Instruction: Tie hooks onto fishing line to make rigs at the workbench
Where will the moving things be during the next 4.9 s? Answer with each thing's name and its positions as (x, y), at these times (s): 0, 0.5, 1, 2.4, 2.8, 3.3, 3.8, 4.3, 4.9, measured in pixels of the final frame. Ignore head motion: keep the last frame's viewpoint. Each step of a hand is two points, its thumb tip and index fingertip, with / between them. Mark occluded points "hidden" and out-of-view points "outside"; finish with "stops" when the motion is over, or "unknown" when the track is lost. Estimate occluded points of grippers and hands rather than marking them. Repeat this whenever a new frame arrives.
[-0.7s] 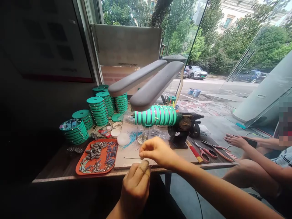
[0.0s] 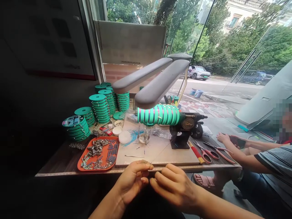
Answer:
thin fishing line with small metal hook: (152, 170) (152, 166) (139, 153) (154, 164) (152, 166) (150, 160) (148, 166) (150, 162) (152, 169)
left hand: (153, 166)/(150, 166) (151, 166)/(151, 173) (142, 165)/(148, 161) (157, 166)/(153, 170) (154, 167)/(152, 170) (152, 164)/(151, 167) (150, 166)/(151, 168) (154, 167)/(151, 168) (154, 166)/(153, 166)
right hand: (157, 185)/(152, 179) (154, 193)/(154, 196) (137, 151)/(138, 152) (160, 162)/(155, 164) (156, 185)/(155, 190) (148, 153)/(145, 152) (149, 174)/(149, 181) (153, 162)/(147, 161) (156, 171)/(152, 172)

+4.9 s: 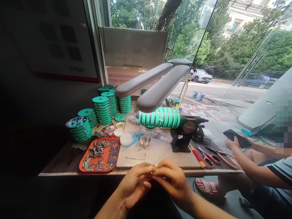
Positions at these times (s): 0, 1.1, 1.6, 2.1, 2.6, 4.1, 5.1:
thin fishing line with small metal hook: (153, 171) (152, 171) (153, 170) (150, 172) (147, 157) (155, 173) (142, 162)
left hand: (155, 168)/(153, 168) (155, 170)/(149, 171) (154, 170)/(149, 172) (148, 174)/(153, 174) (150, 172)/(154, 174) (157, 172)/(153, 172) (144, 171)/(150, 168)
right hand: (156, 174)/(153, 174) (157, 185)/(152, 179) (155, 178)/(152, 179) (154, 185)/(152, 190) (149, 154)/(150, 157) (161, 185)/(157, 181) (143, 160)/(142, 161)

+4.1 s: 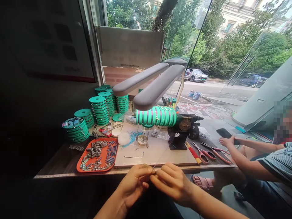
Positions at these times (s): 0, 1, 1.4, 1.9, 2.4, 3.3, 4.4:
thin fishing line with small metal hook: (153, 171) (141, 160) (143, 157) (154, 169) (155, 172) (156, 170) (144, 160)
left hand: (155, 170)/(151, 170) (142, 169)/(148, 166) (145, 170)/(150, 165) (153, 169)/(151, 172) (156, 171)/(154, 171) (158, 169)/(154, 176) (147, 166)/(151, 168)
right hand: (159, 182)/(155, 179) (141, 158)/(141, 160) (141, 156)/(139, 156) (165, 175)/(159, 176) (160, 179)/(155, 178) (162, 174)/(157, 179) (148, 162)/(148, 163)

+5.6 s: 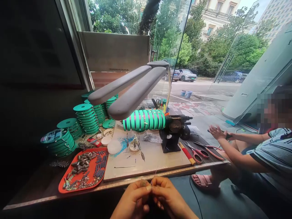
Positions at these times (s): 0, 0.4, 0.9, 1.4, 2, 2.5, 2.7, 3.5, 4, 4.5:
left hand: (153, 186)/(151, 192) (153, 185)/(151, 190) (154, 189)/(151, 192) (155, 189)/(152, 190) (154, 189)/(151, 189) (154, 189)/(151, 190) (151, 195)/(151, 191) (153, 193)/(151, 190) (153, 189)/(153, 189) (154, 190)/(150, 189)
right hand: (148, 187)/(152, 191) (155, 209)/(161, 213) (159, 194)/(154, 194) (165, 189)/(154, 185) (159, 193)/(151, 189) (154, 181)/(153, 185) (154, 181)/(152, 183) (154, 187)/(147, 190) (154, 200)/(150, 200) (164, 169)/(162, 177)

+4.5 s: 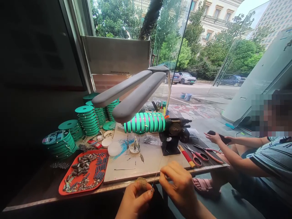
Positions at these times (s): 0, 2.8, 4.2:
thin fishing line with small metal hook: (153, 186) (129, 190) (130, 179)
left hand: (155, 191)/(151, 191) (129, 189)/(124, 197) (128, 178)/(132, 174)
right hand: (165, 171)/(163, 179) (127, 213)/(130, 207) (137, 177)/(140, 174)

